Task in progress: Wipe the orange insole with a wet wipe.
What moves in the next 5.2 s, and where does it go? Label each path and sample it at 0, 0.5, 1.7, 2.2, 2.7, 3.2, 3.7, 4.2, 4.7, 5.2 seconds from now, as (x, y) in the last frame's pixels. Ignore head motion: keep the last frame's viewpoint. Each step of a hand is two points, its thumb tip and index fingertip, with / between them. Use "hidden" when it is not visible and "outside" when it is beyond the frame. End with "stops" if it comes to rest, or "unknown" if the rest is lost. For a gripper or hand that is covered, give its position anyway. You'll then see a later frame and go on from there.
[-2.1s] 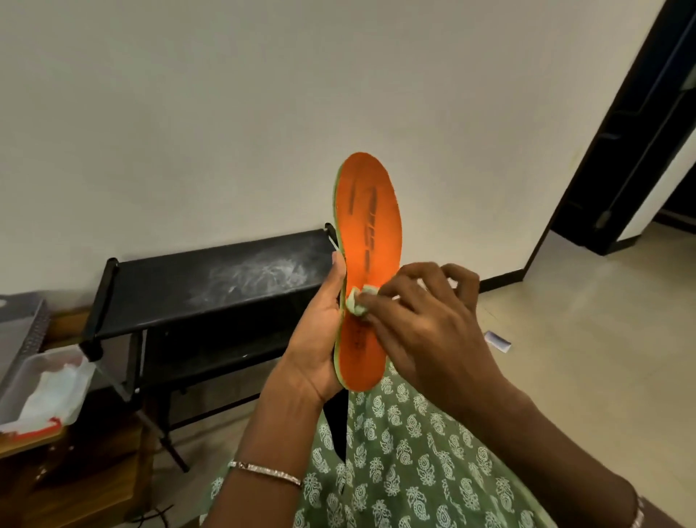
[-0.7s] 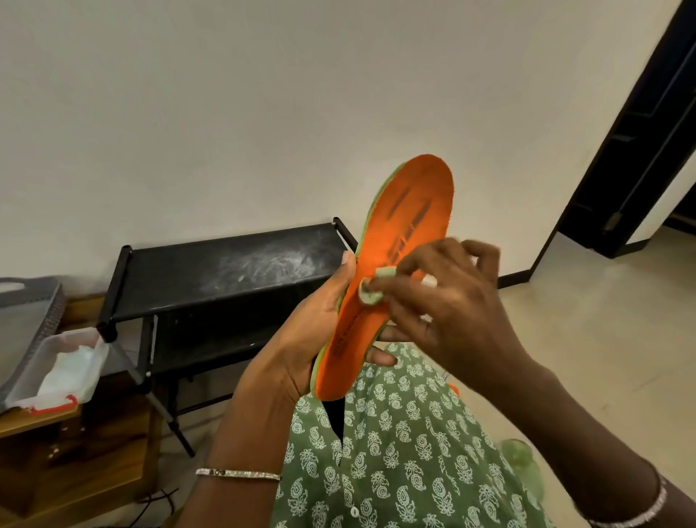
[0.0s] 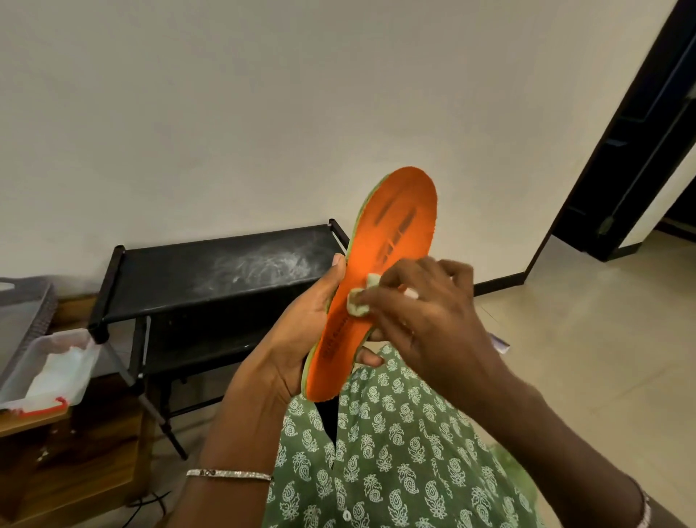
orange insole: (372, 279) (368, 281) (363, 280) (364, 281) (368, 282) (364, 283) (363, 284) (365, 283) (368, 287) (371, 294)
crumpled light green wet wipe: (361, 297) (349, 311) (381, 269) (383, 281) (384, 284) (378, 287) (381, 290) (380, 288) (386, 272) (396, 261)
left hand: (349, 254)/(404, 284) (350, 256)/(402, 289) (341, 258)/(394, 277) (340, 260)/(394, 279) (342, 260)/(396, 282) (340, 261)/(394, 284) (337, 263)/(390, 284) (341, 264)/(393, 284) (346, 266)/(393, 283) (350, 268)/(395, 288)
right hand: (372, 304)/(361, 294) (360, 322)/(347, 312) (402, 276)/(382, 266) (404, 290)/(386, 278) (405, 293)/(386, 286) (396, 299)/(377, 288) (401, 302)/(382, 293) (399, 301)/(381, 291) (402, 288)/(388, 273) (407, 273)/(393, 262)

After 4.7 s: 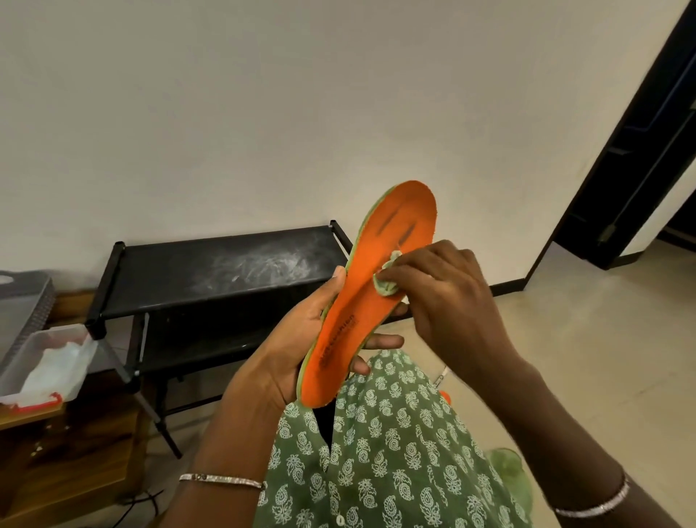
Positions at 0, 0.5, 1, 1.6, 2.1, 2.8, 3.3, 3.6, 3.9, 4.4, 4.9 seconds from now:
orange insole: (368, 291) (370, 298) (371, 301) (370, 296) (366, 300) (367, 301) (367, 303) (371, 305) (371, 306) (370, 310) (366, 308)
crumpled light green wet wipe: (386, 275) (396, 265) (394, 270) (423, 252) (358, 302) (374, 270) (361, 272) (378, 265) (394, 259) (401, 253) (375, 260)
left hand: (346, 269)/(393, 287) (350, 271)/(395, 292) (352, 274)/(398, 299) (378, 281)/(386, 280) (345, 277)/(393, 303) (346, 271)/(395, 300) (348, 274)/(395, 304) (345, 279)/(390, 308) (344, 273)/(367, 276) (352, 279)/(401, 305) (346, 277)/(396, 309)
right hand: (402, 292)/(388, 276) (408, 277)/(394, 266) (411, 282)/(394, 272) (435, 253)/(428, 231) (369, 307)/(360, 299) (383, 275)/(380, 267) (371, 280)/(367, 269) (384, 271)/(380, 261) (403, 250)/(406, 234) (388, 260)/(396, 241) (387, 263)/(385, 252)

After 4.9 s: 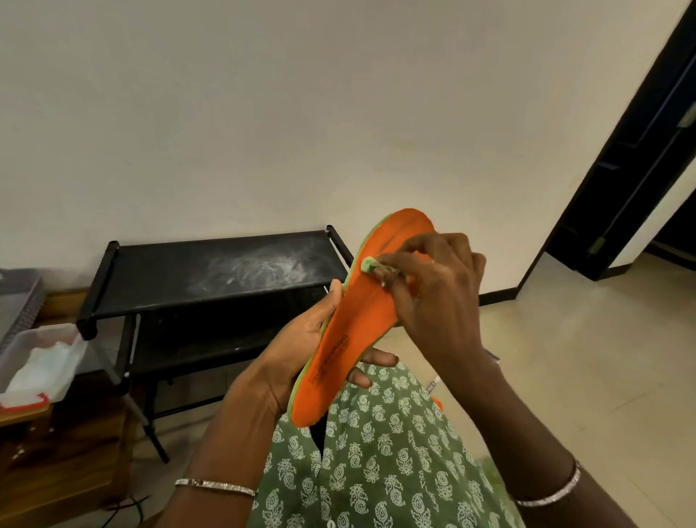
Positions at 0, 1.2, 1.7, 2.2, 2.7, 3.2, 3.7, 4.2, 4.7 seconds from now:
orange insole: (362, 312) (361, 315) (346, 282) (333, 252) (304, 258) (310, 264) (308, 258) (310, 264) (312, 270)
crumpled light green wet wipe: (372, 266) (358, 316) (416, 270) (419, 275) (381, 288) (333, 298) (350, 293) (350, 296) (365, 308)
right hand: (385, 269)/(382, 258) (364, 322)/(359, 310) (411, 272)/(411, 260) (420, 269)/(426, 266) (381, 286)/(388, 275) (340, 308)/(330, 288) (351, 301)/(342, 281) (348, 298)/(340, 282) (362, 308)/(352, 297)

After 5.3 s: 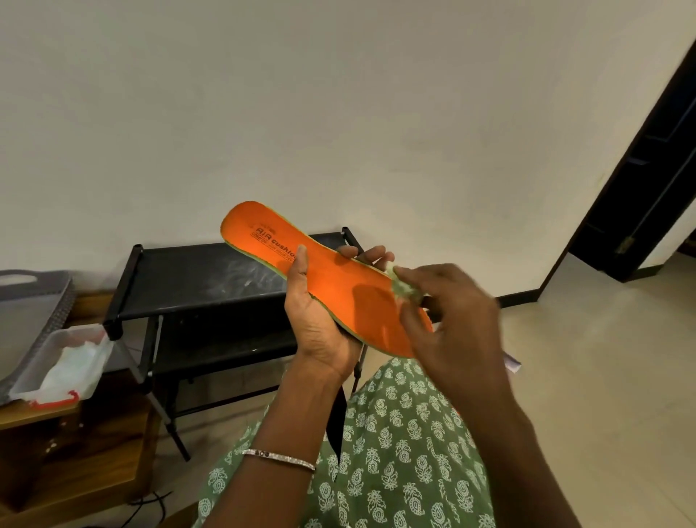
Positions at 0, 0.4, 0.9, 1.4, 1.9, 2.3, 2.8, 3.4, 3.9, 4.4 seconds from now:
orange insole: (328, 280) (325, 274) (322, 272) (319, 265) (319, 276) (313, 283) (313, 283) (318, 281) (327, 286) (319, 288)
crumpled light green wet wipe: (400, 284) (365, 298) (341, 306) (337, 293) (360, 298) (388, 307) (392, 309) (395, 299) (386, 306) (344, 320)
left hand: (312, 246)/(364, 255) (315, 250)/(368, 259) (323, 250)/(374, 260) (327, 251)/(385, 260) (309, 248)/(363, 255) (288, 251)/(344, 252) (289, 253)/(344, 252) (297, 252)/(353, 254) (311, 256)/(366, 261) (301, 258)/(356, 262)
right hand: (404, 297)/(395, 265) (369, 312)/(367, 280) (353, 313)/(347, 299) (353, 304)/(341, 283) (373, 303)/(364, 287) (402, 310)/(394, 297) (407, 311)/(400, 299) (407, 299)/(403, 286) (400, 311)/(392, 301) (360, 326)/(347, 316)

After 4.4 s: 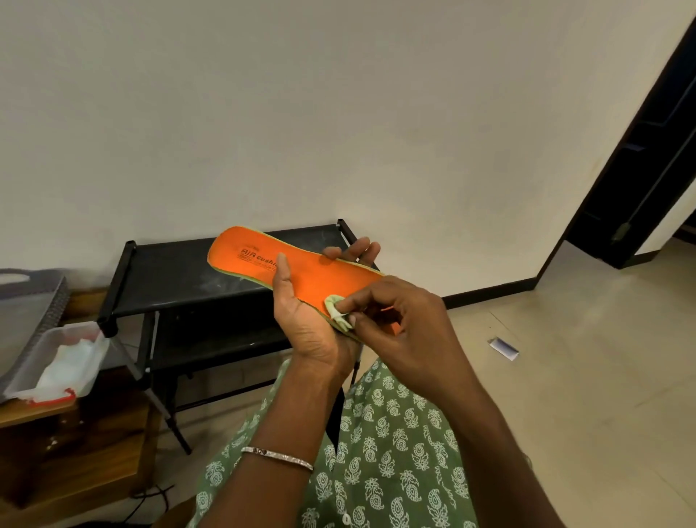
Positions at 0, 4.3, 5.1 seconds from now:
crumpled light green wet wipe: (338, 312) (399, 296) (358, 304)
right hand: (355, 318)/(341, 308) (404, 302)/(401, 290) (362, 304)/(360, 295)

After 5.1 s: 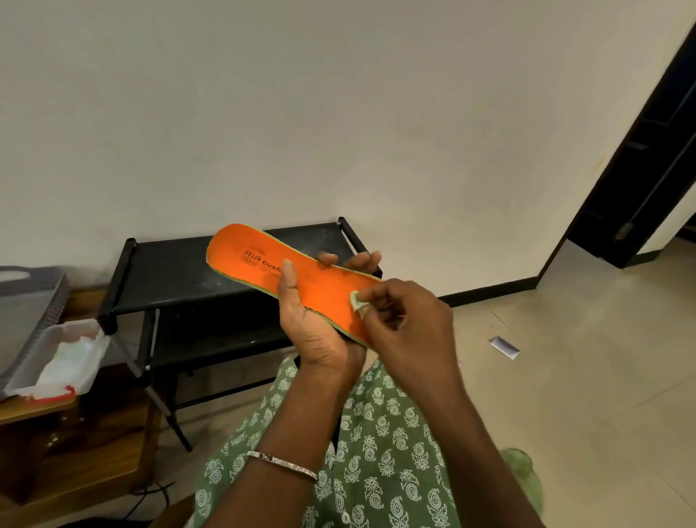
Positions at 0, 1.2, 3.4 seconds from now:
crumpled light green wet wipe: (358, 303) (350, 307) (389, 319)
left hand: (297, 259)/(345, 260) (294, 259)/(344, 262) (280, 261)/(326, 264)
right hand: (363, 303)/(360, 294) (355, 310)/(350, 298) (391, 320)/(390, 314)

